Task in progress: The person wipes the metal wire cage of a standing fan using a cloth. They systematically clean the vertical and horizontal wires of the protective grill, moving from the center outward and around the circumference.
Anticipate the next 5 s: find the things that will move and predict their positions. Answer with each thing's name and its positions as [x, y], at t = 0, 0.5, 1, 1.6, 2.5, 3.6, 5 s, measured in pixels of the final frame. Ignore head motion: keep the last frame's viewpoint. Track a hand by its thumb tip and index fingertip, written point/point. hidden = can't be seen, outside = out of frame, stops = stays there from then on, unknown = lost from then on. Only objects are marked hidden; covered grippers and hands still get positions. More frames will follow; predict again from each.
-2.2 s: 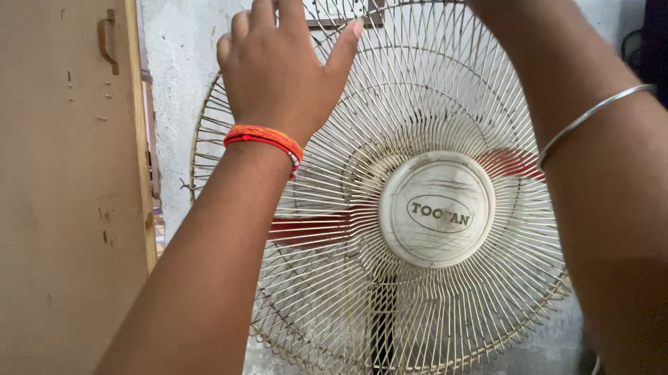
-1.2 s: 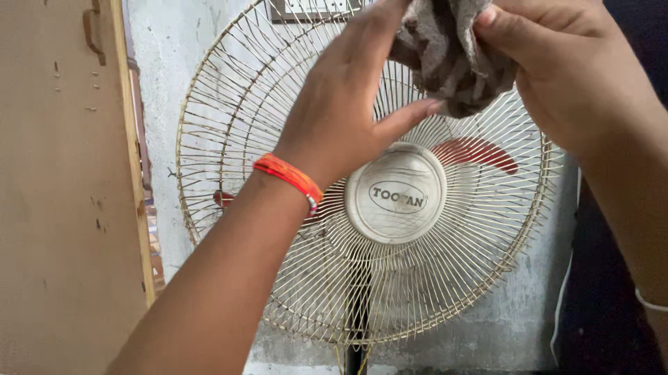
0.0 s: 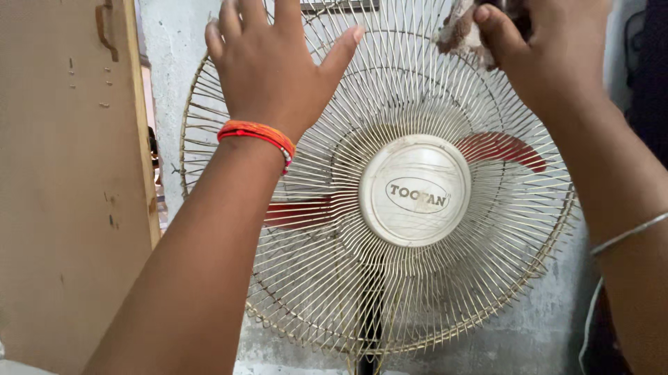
brown and white striped cloth: [470, 29] [502, 62] [476, 70] [491, 78] [480, 62] [400, 46] [557, 64]
left hand: [354, 36]/outside [348, 43]/outside [356, 72]/[336, 0] [398, 122]/[366, 11] [404, 124]/[372, 17] [421, 147]/[361, 21] [392, 130]/[379, 42]
right hand: [505, 21]/outside [544, 75]/[516, 43] [507, 83]/[476, 45] [496, 101]/[465, 80] [509, 56]/[493, 25] [430, 33]/[417, 6] [562, 86]/[545, 63]

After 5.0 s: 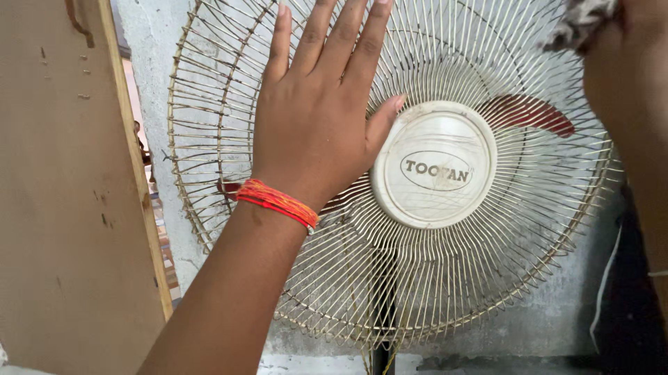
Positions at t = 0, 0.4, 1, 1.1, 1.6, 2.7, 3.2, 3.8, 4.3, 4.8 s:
brown and white striped cloth: [579, 23] [521, 87] [575, 80] [548, 91] [562, 94] [553, 33] [427, 52] [286, 73] [385, 223] [422, 294]
standing fan with wire cage: [424, 162] [424, 167] [424, 160] [419, 162] [417, 164] [416, 157] [423, 157] [397, 167] [402, 160] [399, 141]
left hand: [399, 100]/outside [399, 105]/[384, 6] [399, 99]/[378, 21] [396, 101]/[377, 19] [392, 104]/[375, 10] [388, 95]/outside [392, 95]/outside [319, 135]/[226, 60] [356, 293]/[307, 183] [412, 317]/[377, 249]
right hand: [586, 48]/[566, 24] [544, 85]/[527, 54] [573, 92]/[569, 50] [554, 116]/[542, 79] [558, 124]/[552, 83] [586, 39]/outside unknown

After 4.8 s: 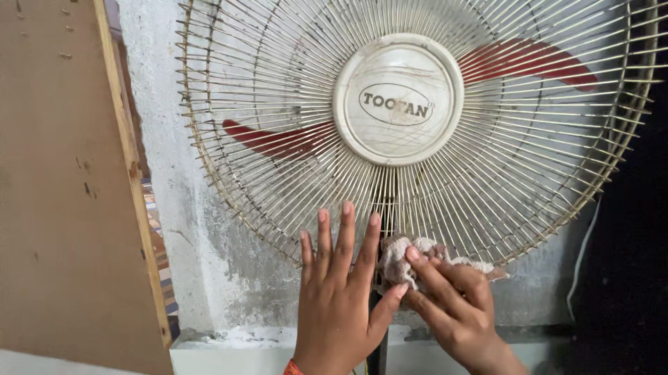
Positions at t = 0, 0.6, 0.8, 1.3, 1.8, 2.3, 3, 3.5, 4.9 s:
brown and white striped cloth: [417, 262] [427, 266] [437, 262] [468, 251] [457, 261] [463, 258] [473, 268] [468, 282] [452, 281]
standing fan with wire cage: [399, 102] [406, 103] [406, 101] [399, 106] [397, 116] [393, 113] [388, 113] [394, 116] [394, 129]
left hand: [404, 282]/[372, 213] [413, 309]/[382, 219] [417, 304]/[383, 218] [430, 300]/[412, 238] [442, 309]/[422, 260] [443, 304]/[420, 257] [436, 306]/[418, 267] [436, 303]/[423, 270] [435, 312]/[423, 274]
right hand: [406, 286]/[408, 276] [437, 292]/[426, 273] [440, 284]/[436, 265] [466, 257]/[473, 235] [457, 277]/[453, 258] [455, 268]/[453, 257] [455, 289]/[455, 278] [455, 293]/[454, 293] [434, 309]/[438, 304]

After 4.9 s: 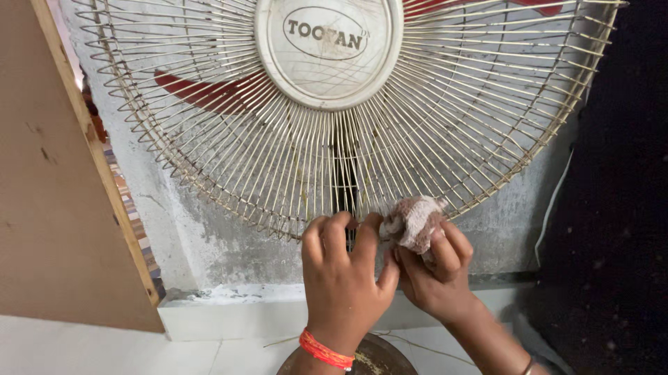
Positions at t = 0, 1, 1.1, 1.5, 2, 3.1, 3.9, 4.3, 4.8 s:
brown and white striped cloth: [413, 223] [407, 251] [408, 249] [400, 259] [383, 250] [369, 263] [363, 258] stops
standing fan with wire cage: [331, 54] [326, 55] [327, 57] [329, 63] [327, 59] [344, 57] [351, 54] [345, 50] [346, 49]
left hand: [388, 253]/[372, 216] [372, 251]/[369, 213] [374, 252]/[365, 212] [367, 251]/[362, 214] [365, 241]/[357, 216] [351, 225]/[342, 221] [355, 235]/[343, 240] stops
right hand: [397, 252]/[399, 247] [397, 270]/[391, 270] [398, 269]/[392, 270] [391, 277]/[384, 278] [377, 278]/[377, 278] [371, 288]/[366, 276] [371, 292]/[366, 286] [364, 288]/[356, 270] [357, 292]/[353, 279]

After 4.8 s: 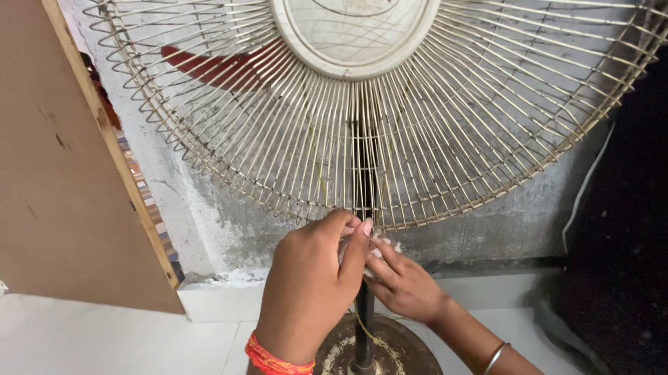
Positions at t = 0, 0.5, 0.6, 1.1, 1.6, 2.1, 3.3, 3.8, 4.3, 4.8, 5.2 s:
brown and white striped cloth: [378, 251] [370, 259] [377, 260] [380, 254] [418, 222] [441, 212] [475, 212] [488, 211] [505, 206] [549, 187] [545, 179]
standing fan with wire cage: [356, 34] [360, 35] [361, 38] [366, 40] [358, 35] [355, 27] [348, 40] [360, 49] [346, 48] [341, 53] [337, 54]
left hand: [368, 226]/[355, 232] [366, 229]/[354, 239] [368, 230]/[354, 240] [374, 234]/[357, 241] [377, 227]/[361, 238] [380, 236]/[362, 234] [379, 228]/[359, 225] [383, 226]/[359, 224] [395, 237]/[366, 219] [397, 238]/[368, 225] [394, 241]/[367, 229]
right hand: [370, 288]/[367, 275] [373, 298]/[365, 285] [371, 299]/[363, 289] [374, 289]/[373, 281] [415, 256]/[418, 255] [425, 236]/[425, 232] [447, 224]/[449, 229] [466, 230]/[467, 223] [478, 218]/[484, 213] [521, 199]/[519, 195] [523, 195]/[531, 171]

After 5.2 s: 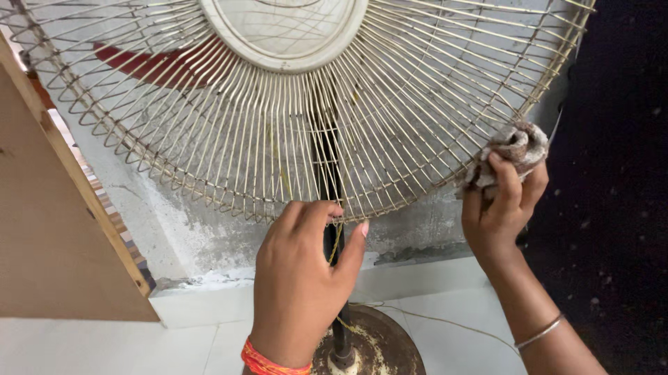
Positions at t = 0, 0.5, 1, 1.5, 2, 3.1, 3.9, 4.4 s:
brown and white striped cloth: [508, 156] [519, 145] [521, 133] [528, 125] [364, 187] [304, 168] [208, 186] [268, 185]
standing fan with wire cage: [287, 29] [288, 32] [278, 28] [283, 24] [301, 22] [309, 26] [325, 44] [292, 37]
left hand: [360, 228]/[334, 218] [363, 233]/[336, 221] [358, 228]/[332, 219] [356, 228]/[331, 217] [235, 188]/[228, 184] [204, 193]/[193, 178] [195, 246]/[200, 217] [155, 212]/[191, 194]
right hand: [488, 173]/[494, 149] [506, 168]/[518, 129] [508, 155]/[521, 113] [505, 160]/[502, 123] [359, 210]/[351, 203] [281, 207]/[278, 199] [185, 229]/[149, 206] [248, 219]/[229, 206]

